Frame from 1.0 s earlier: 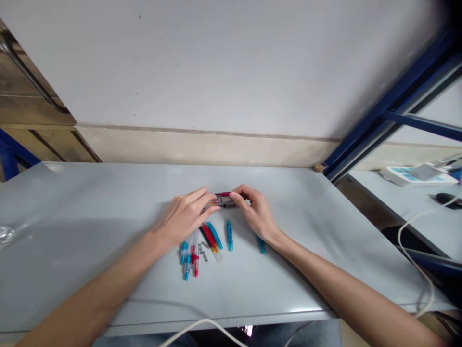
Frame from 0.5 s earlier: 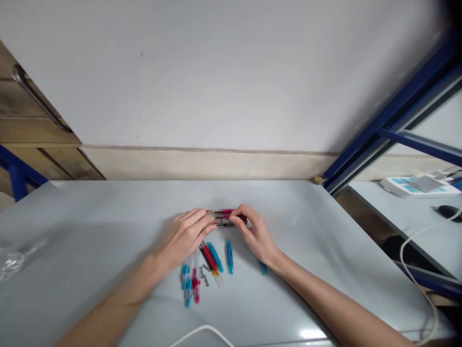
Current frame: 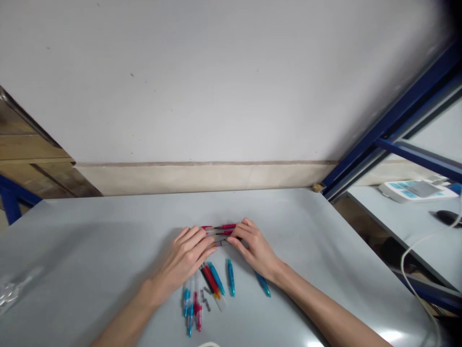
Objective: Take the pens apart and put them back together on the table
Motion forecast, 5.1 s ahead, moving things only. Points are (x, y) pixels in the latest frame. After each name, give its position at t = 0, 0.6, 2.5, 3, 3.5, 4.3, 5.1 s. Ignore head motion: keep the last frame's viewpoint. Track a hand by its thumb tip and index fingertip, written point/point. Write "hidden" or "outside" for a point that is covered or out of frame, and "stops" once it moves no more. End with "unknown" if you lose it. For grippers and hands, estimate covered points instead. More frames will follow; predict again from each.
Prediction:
clear pen barrel with blue clicker: (187, 294) (187, 294) (187, 294) (187, 294) (187, 294) (187, 291) (185, 283)
red ink refill: (212, 282) (212, 282) (212, 282) (212, 282) (212, 282) (212, 282) (208, 273)
left hand: (212, 247)/(215, 242) (210, 249)/(206, 250) (206, 243)/(202, 252) (206, 243)/(202, 252) (198, 239)/(195, 249) (185, 263)/(174, 271) (188, 256)/(179, 266)
right hand: (229, 237)/(232, 245) (229, 251)/(232, 248) unknown

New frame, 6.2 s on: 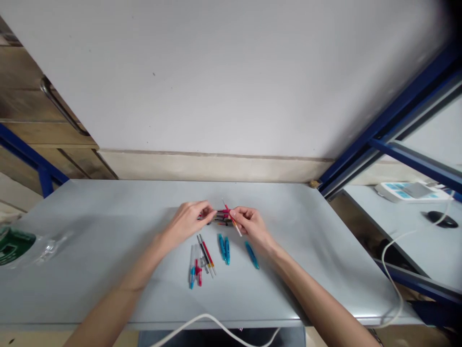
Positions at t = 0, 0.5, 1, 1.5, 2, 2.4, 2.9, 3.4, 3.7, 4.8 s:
clear pen barrel with blue clicker: (207, 216) (209, 217) (210, 220) (208, 220) (210, 222) (206, 216) (196, 214) (193, 216) (193, 218) (197, 219)
red ink refill: (232, 219) (230, 210) (231, 212) (221, 217) (221, 220) (214, 211) hidden hidden hidden hidden
small metal spring: (206, 269) (206, 269) (206, 269) (206, 269) (206, 269) (206, 269) (206, 269) (207, 267) (206, 269) (224, 217)
left hand: (213, 213)/(211, 217) (211, 215)/(217, 217) (216, 221)/(219, 219) (215, 220)/(218, 221) (220, 225)/(218, 228) (208, 216)/(216, 211) (205, 212)/(206, 214) (207, 214)/(208, 218) (208, 215)/(211, 217) (214, 221)/(214, 225)
right hand: (229, 211)/(231, 222) (232, 209)/(232, 212) (232, 210)/(231, 212) (226, 217)/(225, 215) (223, 220)/(227, 231) (231, 214)/(228, 210) (213, 253)/(209, 252) (209, 276)/(205, 264) (203, 280)/(202, 270) (226, 218)/(225, 218)

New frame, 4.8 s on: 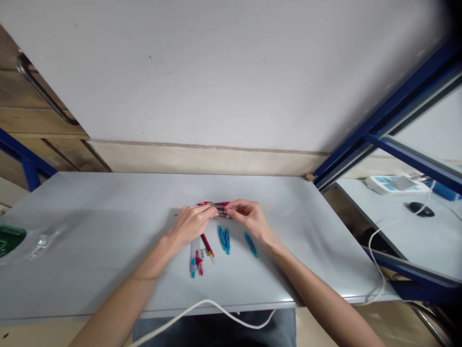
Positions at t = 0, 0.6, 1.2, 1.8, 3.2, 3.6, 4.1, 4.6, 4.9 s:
clear pen barrel with blue clicker: (198, 211) (201, 217) (198, 219) (195, 208) (211, 210) (212, 210) (211, 206) (215, 220) (212, 217)
blue pen grip section: (251, 245) (251, 245) (250, 243) (227, 203) (235, 210) (229, 211) (229, 206) (236, 220) (235, 217)
left hand: (215, 213)/(214, 217) (223, 221)/(220, 220) (222, 218)/(223, 218) (214, 210)/(218, 207) (223, 219)/(235, 200) (215, 211)/(217, 212) (216, 209)/(216, 207) (215, 220)/(217, 221) (206, 209)/(206, 214)
right hand: (227, 210)/(226, 209) (222, 215)/(223, 219) (252, 245)/(253, 245) (232, 203)/(225, 201) (228, 208)/(225, 213) (233, 201)/(236, 217) (232, 204)/(233, 213) (233, 222)/(238, 222) (231, 220)/(232, 218)

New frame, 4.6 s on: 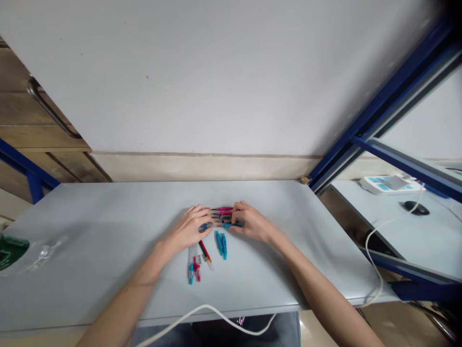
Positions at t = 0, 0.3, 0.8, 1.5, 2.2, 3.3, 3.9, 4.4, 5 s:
clear pen barrel with blue clicker: (191, 268) (191, 268) (190, 269) (177, 256) (204, 213) (203, 218) (198, 214) (195, 212) (199, 214)
red ink refill: (206, 252) (206, 252) (205, 252) (202, 249) (232, 213) (213, 215) (207, 208) (202, 205) (206, 207)
left hand: (212, 225)/(213, 227) (202, 215)/(202, 220) (190, 249)/(191, 243) (182, 241)/(186, 232) (210, 209)/(218, 208) (210, 217)/(212, 222) (204, 210)/(208, 214) (201, 208)/(208, 203) (204, 211)/(210, 211)
right hand: (230, 227)/(234, 226) (227, 225)/(228, 223) (204, 243)/(210, 241) (201, 242)/(203, 241) (230, 201)/(233, 209) (215, 212)/(217, 220) (210, 223)/(213, 218) (203, 266)/(198, 256) (204, 262)/(200, 259)

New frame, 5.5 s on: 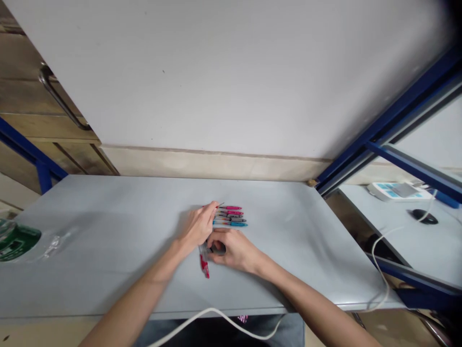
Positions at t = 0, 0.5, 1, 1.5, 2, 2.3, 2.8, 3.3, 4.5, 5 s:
small metal spring: hidden hidden (209, 250) (214, 233) (215, 242) (213, 250) (211, 251) (221, 222) (230, 207) (229, 205)
right hand: (213, 257)/(210, 251) (214, 254)/(212, 250) (212, 253)/(212, 248) (218, 235)/(217, 226) (213, 245)/(214, 236) (217, 253)/(213, 245) (215, 257)/(208, 253) (222, 224)/(219, 222) (236, 205)/(231, 204) (237, 206)/(230, 207)

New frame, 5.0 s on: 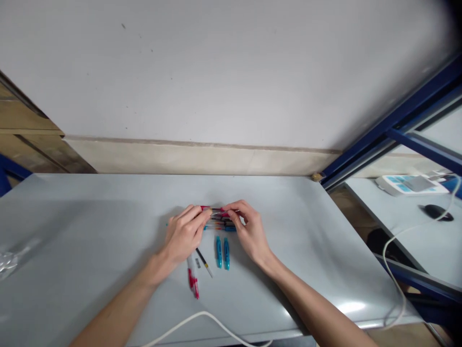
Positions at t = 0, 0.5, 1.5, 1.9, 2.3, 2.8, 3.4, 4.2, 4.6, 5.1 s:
blue pen grip section: (227, 254) (227, 254) (227, 254) (227, 254) (226, 249) (228, 208) (228, 207) (232, 204) (229, 207) (229, 210)
left hand: (205, 217)/(213, 214) (203, 216)/(214, 212) (211, 222)/(217, 219) (212, 220)/(214, 219) (211, 219)/(216, 218) (207, 215)/(213, 212) (211, 218)/(215, 213) (208, 216)/(214, 215) (206, 215)/(206, 220) (210, 220)/(211, 224)
right hand: (232, 210)/(223, 211) (228, 210)/(220, 211) (222, 217)/(215, 218) (226, 251)/(222, 231) (224, 269)/(218, 253) (232, 212)/(227, 208) (233, 209)/(225, 206) (236, 205)/(229, 202) (233, 208)/(226, 206) (233, 209)/(226, 209)

